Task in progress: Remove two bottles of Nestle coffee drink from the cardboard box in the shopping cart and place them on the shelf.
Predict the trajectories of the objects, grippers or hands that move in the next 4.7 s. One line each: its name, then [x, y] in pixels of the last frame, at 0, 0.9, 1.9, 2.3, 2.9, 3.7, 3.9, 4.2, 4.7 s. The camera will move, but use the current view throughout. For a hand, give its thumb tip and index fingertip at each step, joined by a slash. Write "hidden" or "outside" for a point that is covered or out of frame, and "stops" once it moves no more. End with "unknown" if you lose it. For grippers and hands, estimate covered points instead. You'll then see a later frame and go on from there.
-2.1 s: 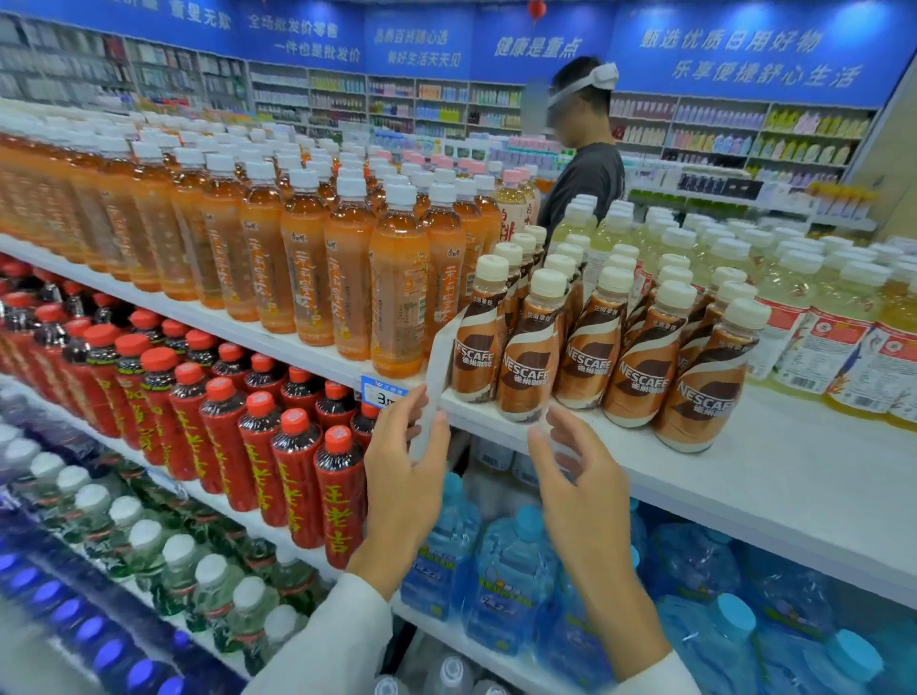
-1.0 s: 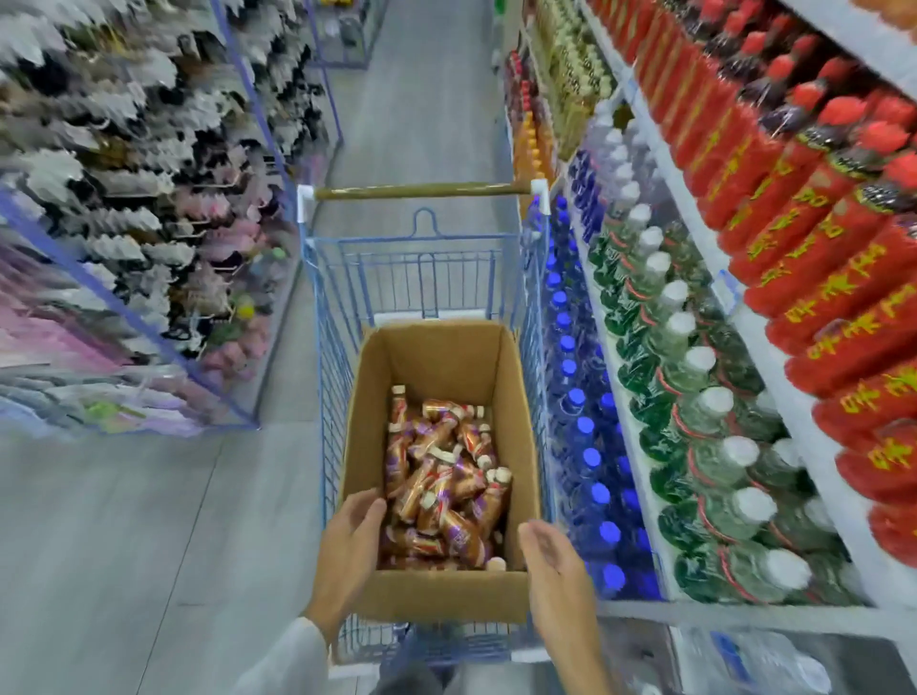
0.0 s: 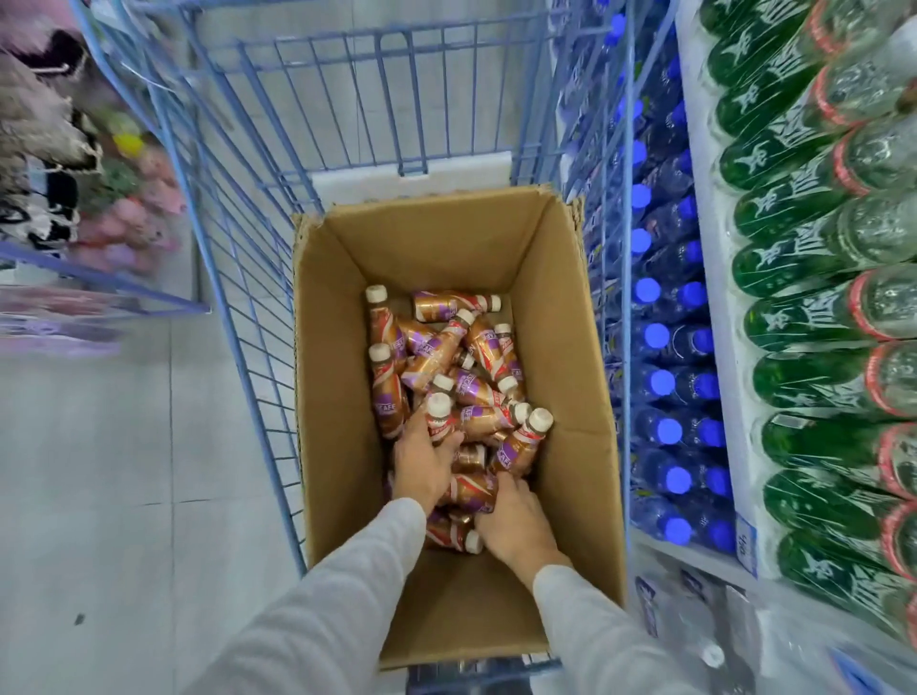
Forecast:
purple-label Nescafe bottle: [441, 430] [496, 510] hidden hidden hidden hidden hidden hidden hidden
purple-label Nescafe bottle: [474, 492] [611, 547] hidden hidden hidden hidden hidden hidden hidden
left hand: [459, 430]/[431, 404] [537, 479]/[493, 411] unknown
right hand: [475, 510]/[494, 470] [569, 573]/[590, 514] unknown

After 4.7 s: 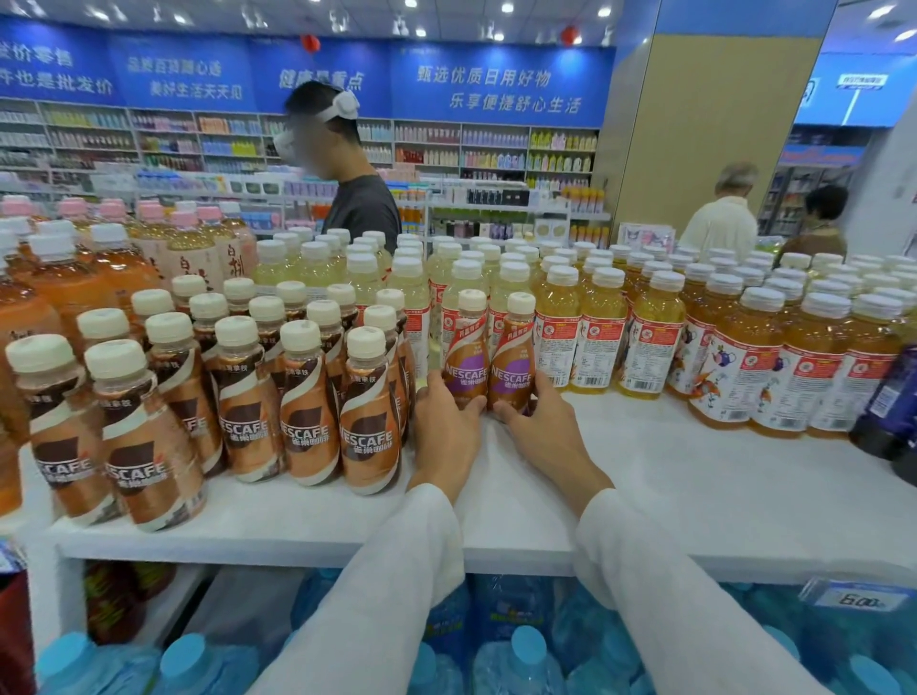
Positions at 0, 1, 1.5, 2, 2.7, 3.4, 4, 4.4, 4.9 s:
left hand: [483, 396]/[446, 370] [480, 397]/[440, 367] [484, 431]/[449, 401] outside unknown
right hand: [492, 401]/[514, 368] [492, 400]/[517, 370] [525, 458]/[550, 418] outside/[443, 663] outside outside outside unknown

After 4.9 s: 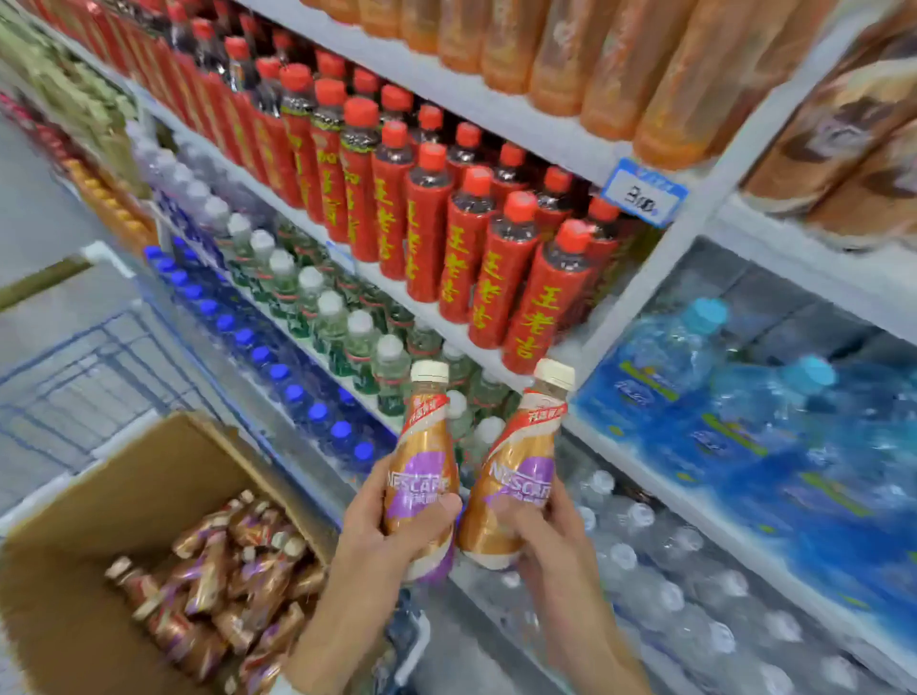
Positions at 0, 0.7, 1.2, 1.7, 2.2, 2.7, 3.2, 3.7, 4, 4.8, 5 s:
purple-label Nescafe bottle: [423, 473] outside outside outside outside outside outside outside outside hidden hidden
purple-label Nescafe bottle: [517, 466] outside outside outside outside outside outside outside outside hidden hidden
left hand: [462, 519]/[435, 462] outside outside outside outside outside outside outside outside [783, 619]/[733, 571] outside
right hand: [487, 509]/[492, 463] outside outside outside outside outside outside outside outside [890, 629]/[878, 576] [592, 661]/[581, 616]

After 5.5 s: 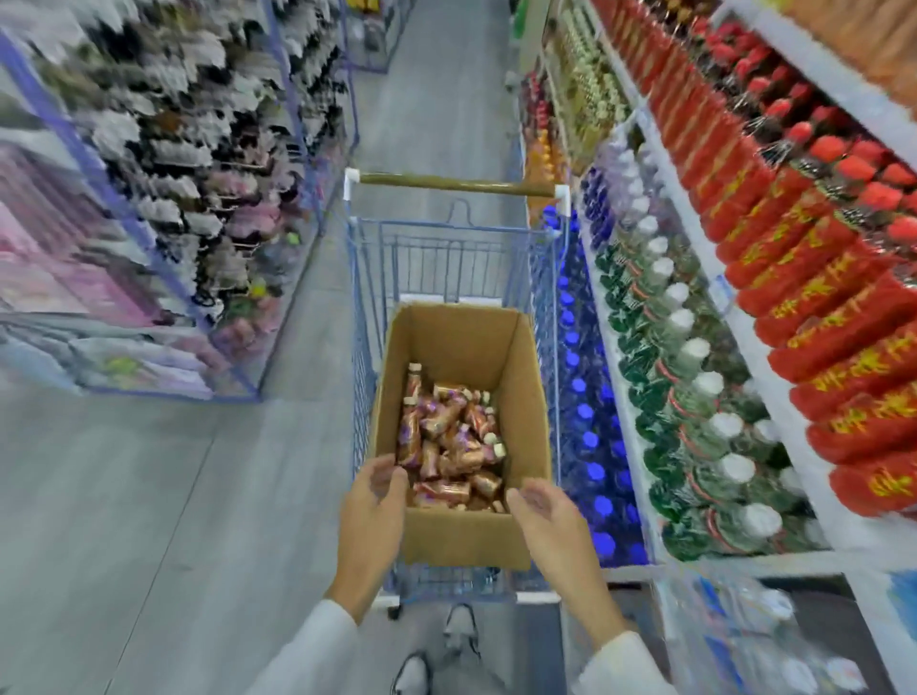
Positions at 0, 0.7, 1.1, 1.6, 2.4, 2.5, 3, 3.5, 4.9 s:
purple-label Nescafe bottle: [444, 417] [452, 402] [446, 419] [448, 399] [615, 468] [707, 519] outside hidden hidden
purple-label Nescafe bottle: [468, 460] [468, 460] [469, 457] [494, 417] [679, 515] [789, 579] hidden hidden hidden
left hand: [402, 467]/[401, 455] [442, 408]/[436, 405] [457, 434]/[429, 420] [471, 415]/[440, 402] [654, 538]/[617, 465] [735, 591]/[695, 502] unknown
right hand: [505, 486]/[512, 480] [466, 454]/[469, 465] [456, 443]/[463, 467] [487, 413]/[493, 417] [640, 535]/[667, 494] [736, 592]/[764, 547] unknown

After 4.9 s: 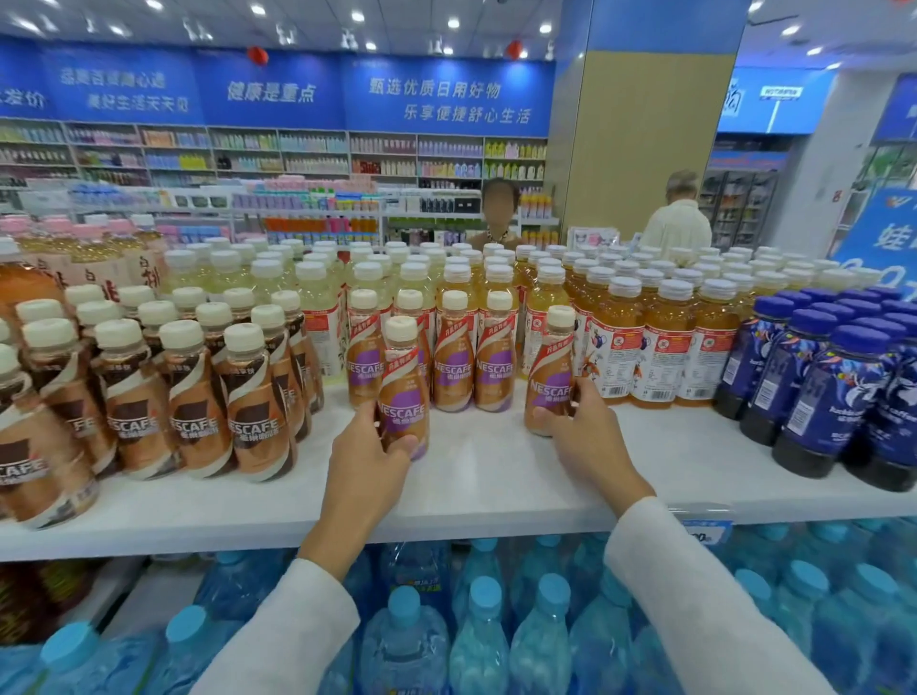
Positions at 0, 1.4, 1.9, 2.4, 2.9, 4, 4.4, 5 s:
purple-label Nescafe bottle: [403, 390] [349, 376] [354, 370] [355, 370] [354, 373] hidden hidden hidden
purple-label Nescafe bottle: [550, 373] [539, 354] [539, 354] [539, 354] [539, 353] hidden hidden hidden
left hand: [415, 434]/[392, 395] [357, 420]/[330, 385] [367, 412]/[340, 380] [368, 412]/[334, 379] [372, 419]/[336, 388] unknown
right hand: [528, 404]/[554, 373] [526, 385]/[546, 357] [525, 383]/[545, 357] [525, 384]/[546, 357] [525, 392]/[545, 362] unknown

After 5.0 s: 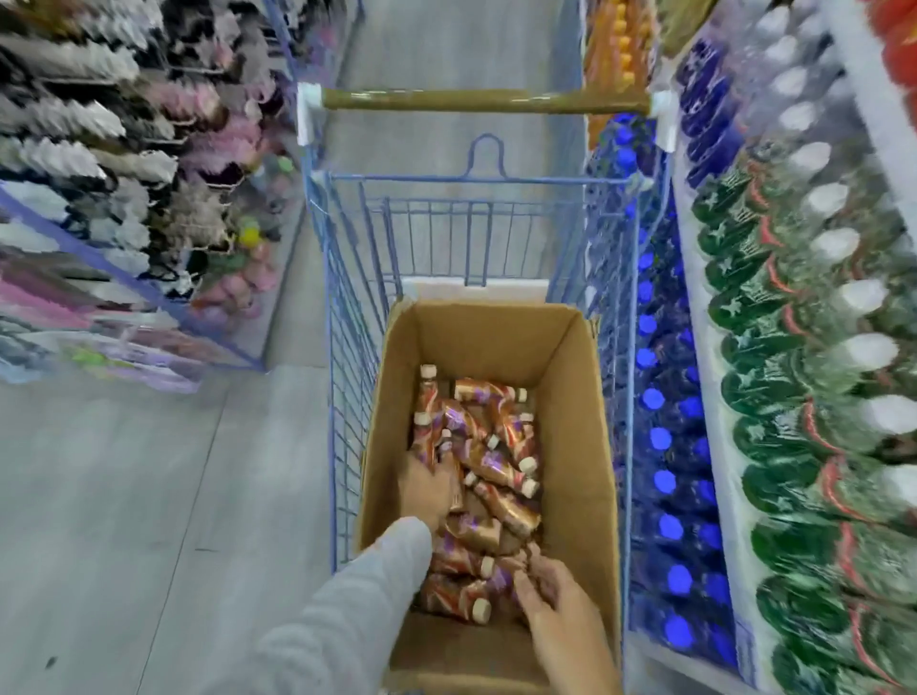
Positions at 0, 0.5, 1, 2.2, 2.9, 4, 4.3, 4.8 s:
purple-label Nescafe bottle: [424, 446] [429, 455] [431, 458] [385, 536] [472, 680] hidden hidden hidden
purple-label Nescafe bottle: [427, 394] [427, 394] [427, 394] [432, 407] outside hidden hidden hidden
left hand: [441, 459]/[423, 463] [440, 480]/[410, 462] [442, 479]/[412, 462] [400, 553]/[382, 536] outside unknown
right hand: [510, 569]/[517, 554] [508, 572]/[515, 563] [509, 566]/[516, 556] [421, 424]/[441, 403] outside unknown

